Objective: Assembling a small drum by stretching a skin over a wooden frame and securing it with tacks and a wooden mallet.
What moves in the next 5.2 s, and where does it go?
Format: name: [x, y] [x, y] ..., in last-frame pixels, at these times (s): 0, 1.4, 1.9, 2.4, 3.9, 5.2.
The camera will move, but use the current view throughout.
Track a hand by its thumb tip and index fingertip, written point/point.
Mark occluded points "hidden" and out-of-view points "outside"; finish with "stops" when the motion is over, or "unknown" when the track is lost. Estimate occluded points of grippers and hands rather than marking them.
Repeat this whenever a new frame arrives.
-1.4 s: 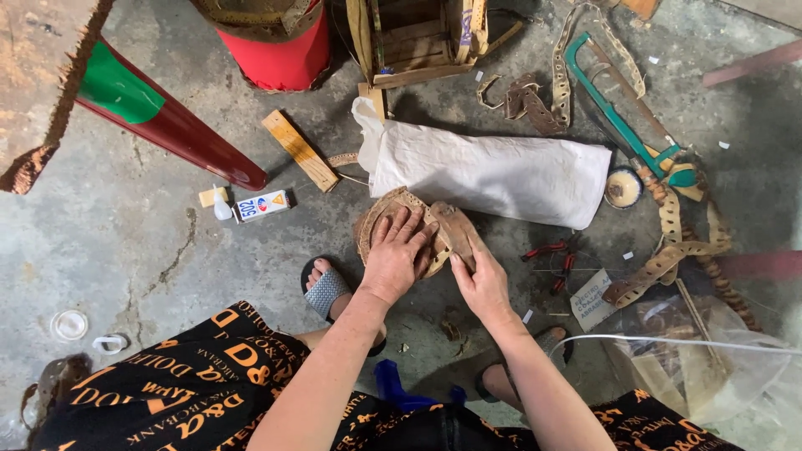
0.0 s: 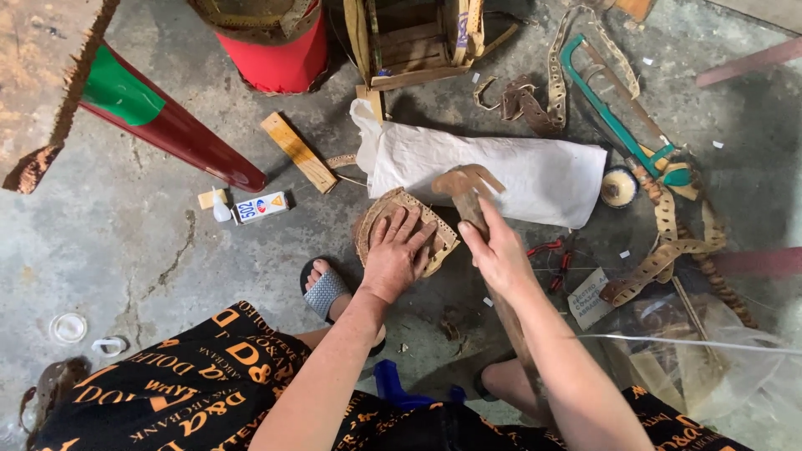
claw hammer with long wooden handle: [471, 208] [463, 201] [466, 209] [461, 229] [468, 228] [462, 238]
right hand: [459, 228]/[469, 202] [463, 218]/[470, 200] [460, 236]/[469, 215] [452, 248]/[465, 224] [453, 253]/[464, 230] [454, 260]/[465, 234]

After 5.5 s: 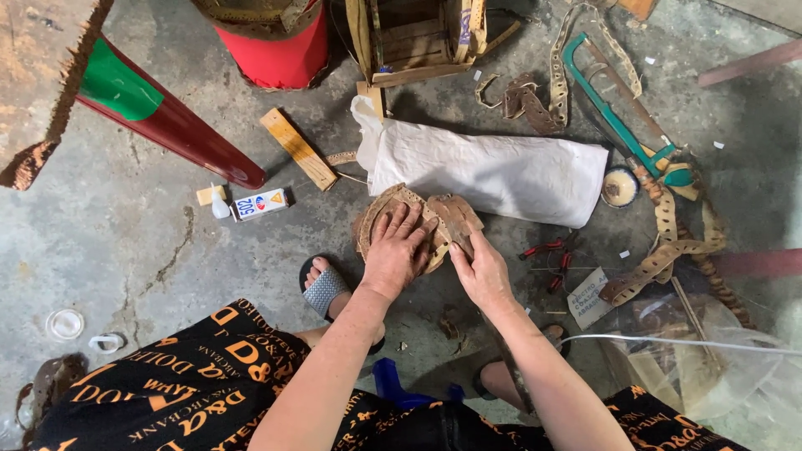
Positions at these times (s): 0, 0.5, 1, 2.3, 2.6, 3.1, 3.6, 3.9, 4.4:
claw hammer with long wooden handle: [459, 225] [480, 214] [465, 206] [457, 232] [451, 236] [460, 221] [458, 210] [471, 202] [479, 205]
right hand: [451, 248]/[462, 221] [463, 240]/[478, 211] [451, 234]/[465, 207] [455, 254]/[465, 236] [457, 260]/[464, 232] [454, 245]/[464, 229] [451, 236]/[462, 213] [463, 223]/[474, 198] [462, 228]/[480, 199]

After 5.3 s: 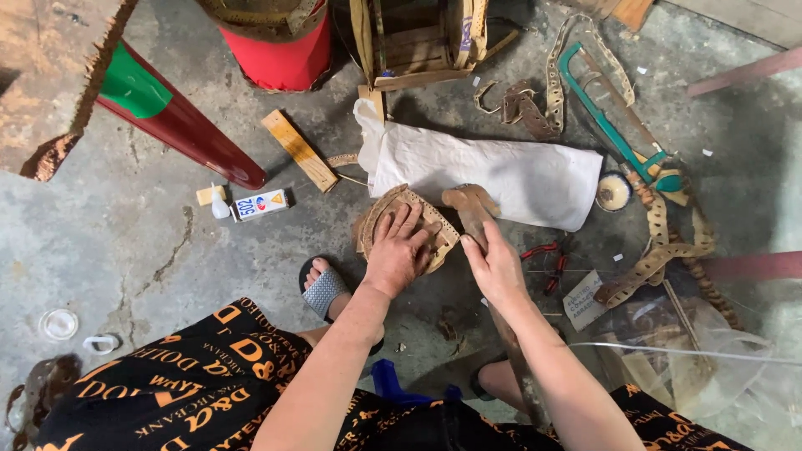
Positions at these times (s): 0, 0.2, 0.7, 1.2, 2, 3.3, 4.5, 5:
claw hammer with long wooden handle: [472, 217] [473, 231] [473, 228] [467, 235] [498, 232] [486, 309] stops
left hand: [429, 248]/[436, 229] [428, 249]/[438, 228] [429, 248]/[434, 232] [429, 253]/[442, 235] [433, 245]/[439, 232] [383, 211]/[384, 195] [380, 210]/[382, 193] [414, 222]/[423, 202]
right hand: [462, 240]/[474, 227] [457, 257]/[469, 237] [460, 257]/[473, 250] [460, 264]/[472, 239] [482, 245]/[497, 233] [471, 233]/[479, 218] [444, 223]/[448, 215] [435, 227]/[446, 214]

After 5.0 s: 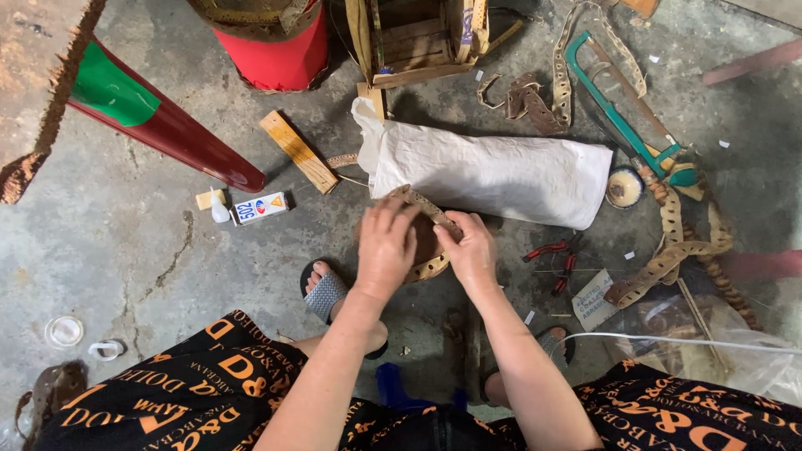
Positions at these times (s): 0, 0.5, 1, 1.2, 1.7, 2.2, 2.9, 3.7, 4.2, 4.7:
small wooden drum frame with perforated skin strips: [416, 234] [412, 227] [409, 227] [410, 227] [406, 231] [405, 231] [410, 233] [401, 238] [388, 234] [406, 236]
left hand: [411, 226]/[420, 205] [417, 245]/[428, 222] [418, 245]/[428, 220] [417, 248]/[432, 218] [414, 250]/[438, 227] [422, 251]/[439, 226] [438, 286]/[442, 229] [416, 290]/[431, 237] [413, 280]/[417, 224] [439, 283]/[441, 229]
right hand: [434, 230]/[445, 216] [435, 230]/[448, 219] [434, 232]/[448, 222] [434, 232]/[448, 220] [444, 231]/[443, 221] [443, 229]/[443, 214] [453, 238]/[434, 218] [442, 242]/[428, 230] [428, 263]/[426, 234] [445, 252]/[439, 229]

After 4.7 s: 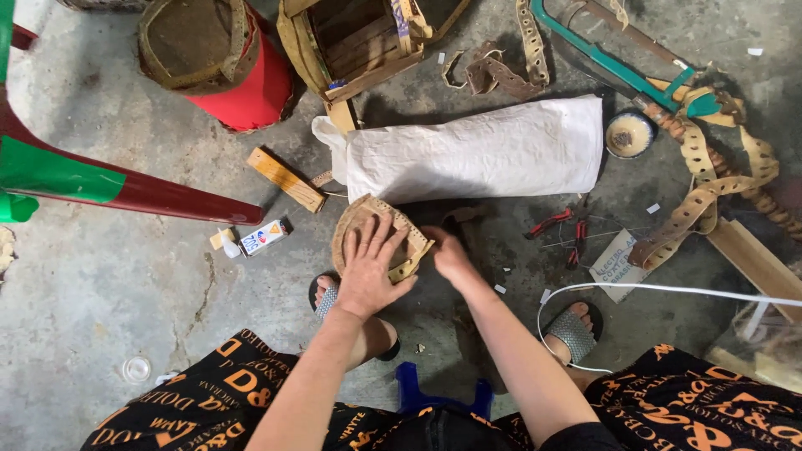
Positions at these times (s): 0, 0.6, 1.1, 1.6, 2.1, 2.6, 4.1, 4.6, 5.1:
claw hammer with long wooden handle: [469, 232] [469, 232] [469, 232] [469, 232] [469, 232] [469, 232] [469, 232] [452, 304] [436, 242]
left hand: [415, 281]/[406, 229] [410, 258]/[402, 223] [407, 245]/[383, 204] [408, 232]/[385, 206] [410, 233]/[388, 211] [401, 238]/[395, 221] [410, 256]/[405, 221] stops
right hand: [429, 248]/[419, 225] [405, 226]/[404, 210] [408, 229]/[405, 215] [410, 226]/[407, 214] [403, 213]/[400, 210] [400, 217]/[401, 214] [456, 223]/[466, 207] [457, 254]/[476, 227] [467, 235]/[475, 235]

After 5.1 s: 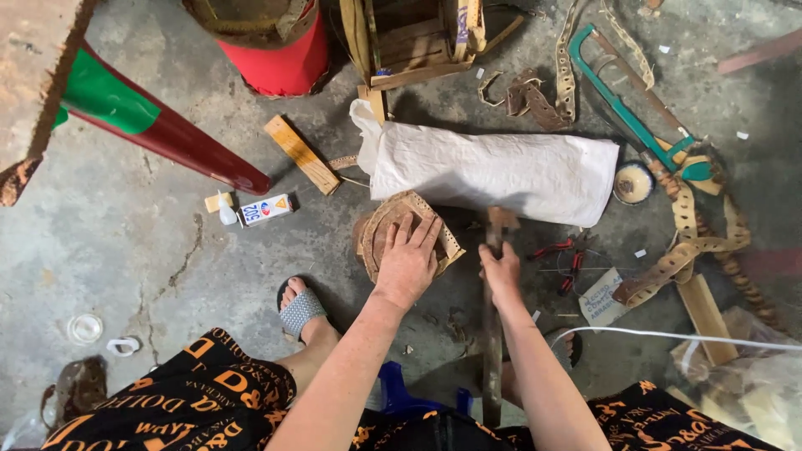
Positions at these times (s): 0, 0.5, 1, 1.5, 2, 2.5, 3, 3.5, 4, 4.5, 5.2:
claw hammer with long wooden handle: [494, 244] [440, 228] [418, 229] [421, 227] [451, 230] [453, 229] [437, 224] [444, 219] [447, 218] [445, 223] [453, 229]
right hand: [483, 245]/[489, 246] [458, 241]/[471, 219] [450, 243]/[455, 209] [455, 243]/[460, 205] [463, 251]/[477, 231] [461, 250]/[477, 222] [459, 242]/[470, 213] [458, 240]/[471, 214] [457, 241]/[472, 211] [455, 243]/[463, 210] [457, 248]/[472, 224]

